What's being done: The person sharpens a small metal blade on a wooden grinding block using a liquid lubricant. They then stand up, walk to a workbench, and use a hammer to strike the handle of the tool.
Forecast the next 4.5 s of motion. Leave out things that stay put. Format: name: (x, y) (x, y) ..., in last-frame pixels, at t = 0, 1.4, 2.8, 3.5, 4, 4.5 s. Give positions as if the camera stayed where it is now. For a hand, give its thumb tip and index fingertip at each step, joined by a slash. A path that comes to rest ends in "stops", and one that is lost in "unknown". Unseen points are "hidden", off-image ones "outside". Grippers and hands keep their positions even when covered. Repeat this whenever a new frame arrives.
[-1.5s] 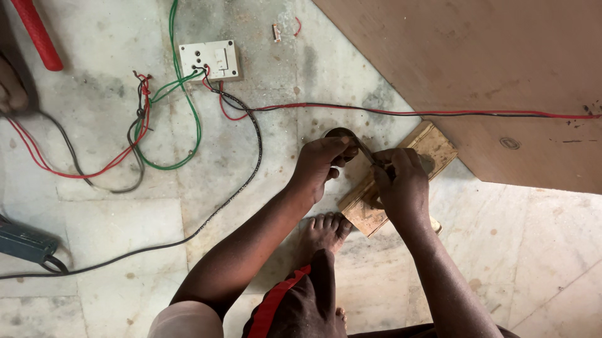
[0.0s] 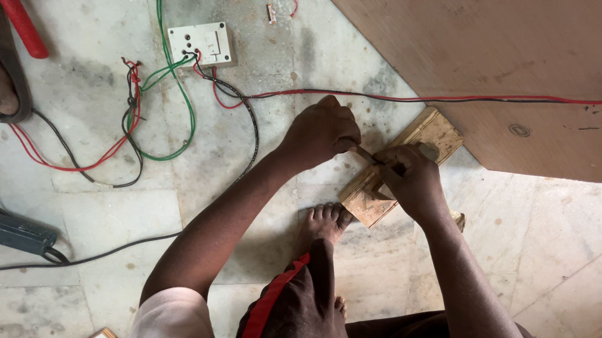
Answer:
chisel with green collar and wooden handle: (403, 177) (378, 176) (398, 184) (410, 195) (412, 196) (395, 193)
left hand: (352, 145)/(349, 144) (350, 135)/(349, 138) (342, 127)/(346, 137) (334, 150)/(337, 144) (337, 146)/(343, 137) (384, 172)/(363, 139)
right hand: (377, 168)/(381, 157) (368, 163)/(370, 156) (388, 177)/(392, 164) (393, 185)/(405, 180) (393, 185)/(405, 178) (379, 183)/(389, 176)

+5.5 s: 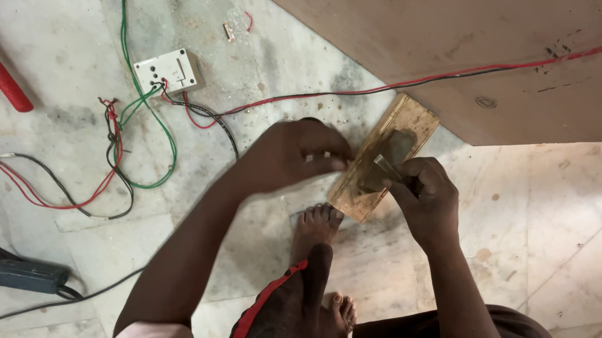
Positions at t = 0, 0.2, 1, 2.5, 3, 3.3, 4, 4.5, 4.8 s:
chisel with green collar and wooden handle: (408, 188) (407, 188) (423, 181) (578, 282) (584, 292) (542, 282) (511, 285) (491, 279) (490, 277)
left hand: (332, 160)/(327, 152) (338, 138)/(333, 138) (377, 161)/(367, 158) outside/(570, 232) (600, 257)/(571, 246) (558, 256)/(545, 245) (513, 258)/(501, 251) (492, 251)/(482, 246) (499, 253)/(487, 247)
right hand: (388, 184)/(401, 176) (385, 181)/(398, 173) (400, 164)/(416, 164) (541, 254)/(562, 258) (545, 262)/(566, 266) (524, 266)/(542, 265) (491, 271)/(509, 269) (475, 269)/(485, 267) (472, 267)/(483, 266)

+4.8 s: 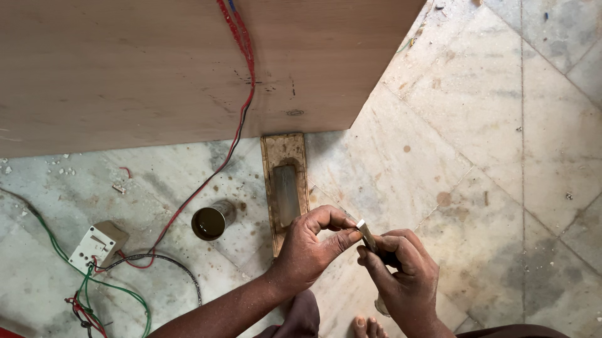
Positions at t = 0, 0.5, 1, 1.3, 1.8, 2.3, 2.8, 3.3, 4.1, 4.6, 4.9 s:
chisel with green collar and wooden handle: (374, 253) (369, 252) (368, 249) (365, 251) (397, 240) (375, 189) (342, 235) outside hidden hidden hidden
left hand: (356, 234)/(353, 231) (356, 237)/(351, 234) (354, 236)/(351, 235) (348, 231)/(347, 230) (312, 231)/(300, 223) (299, 235)/(299, 176) (257, 191)/(257, 183) outside unknown
right hand: (364, 252)/(372, 245) (364, 250)/(368, 244) (363, 249)/(368, 243) (358, 248)/(366, 243) (393, 225)/(378, 212) (358, 181)/(362, 182) (318, 196)/(320, 198) outside unknown

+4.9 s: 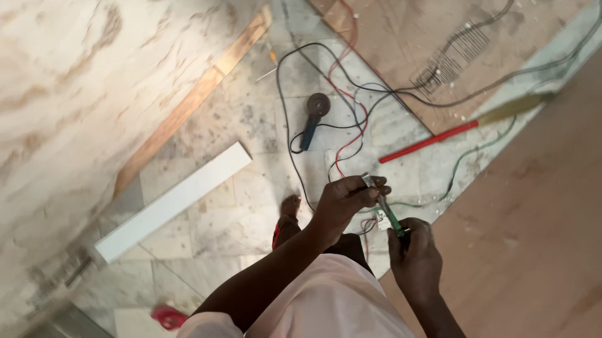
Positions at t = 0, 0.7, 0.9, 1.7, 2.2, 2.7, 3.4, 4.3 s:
chisel with green collar and wooden handle: (396, 225) (347, 159) (325, 177) (241, 235) outside outside outside outside
left hand: (374, 193)/(382, 184) (282, 159)/(290, 155) (263, 157)/(273, 152) (148, 253)/(174, 234) outside outside outside outside
right hand: (389, 232)/(405, 226) (366, 166)/(374, 157) (337, 185)/(347, 168) (262, 231)/(262, 210) outside outside outside outside

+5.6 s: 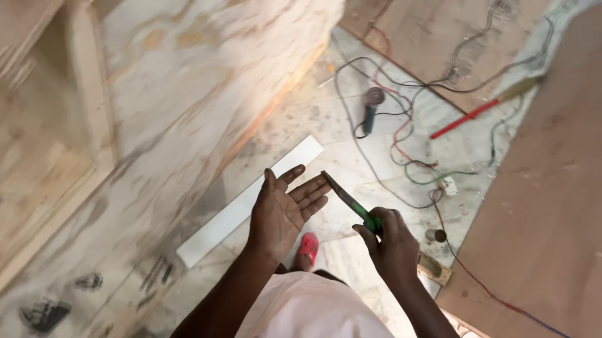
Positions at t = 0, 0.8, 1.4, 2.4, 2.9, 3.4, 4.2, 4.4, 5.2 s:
chisel with green collar and wooden handle: (365, 216) (479, 97) outside outside outside outside outside outside outside
left hand: (265, 169)/(304, 168) outside/(470, 8) outside outside outside outside outside outside outside
right hand: (356, 227)/(375, 215) (481, 96)/(477, 99) outside outside outside outside outside outside outside

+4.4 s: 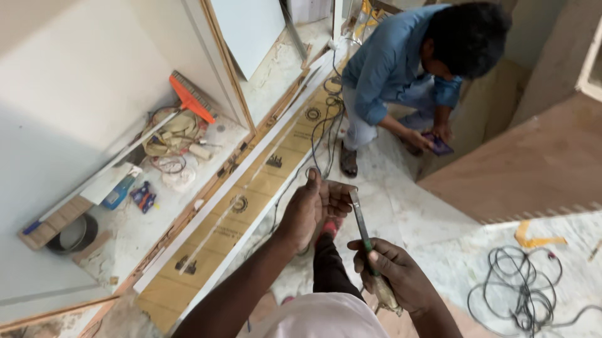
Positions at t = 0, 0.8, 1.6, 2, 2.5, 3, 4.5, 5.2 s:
chisel with green collar and wooden handle: (370, 252) outside outside outside outside outside outside outside
left hand: (308, 174)/(350, 192) outside outside outside outside outside outside outside
right hand: (372, 253)/(352, 248) outside outside outside outside outside outside outside

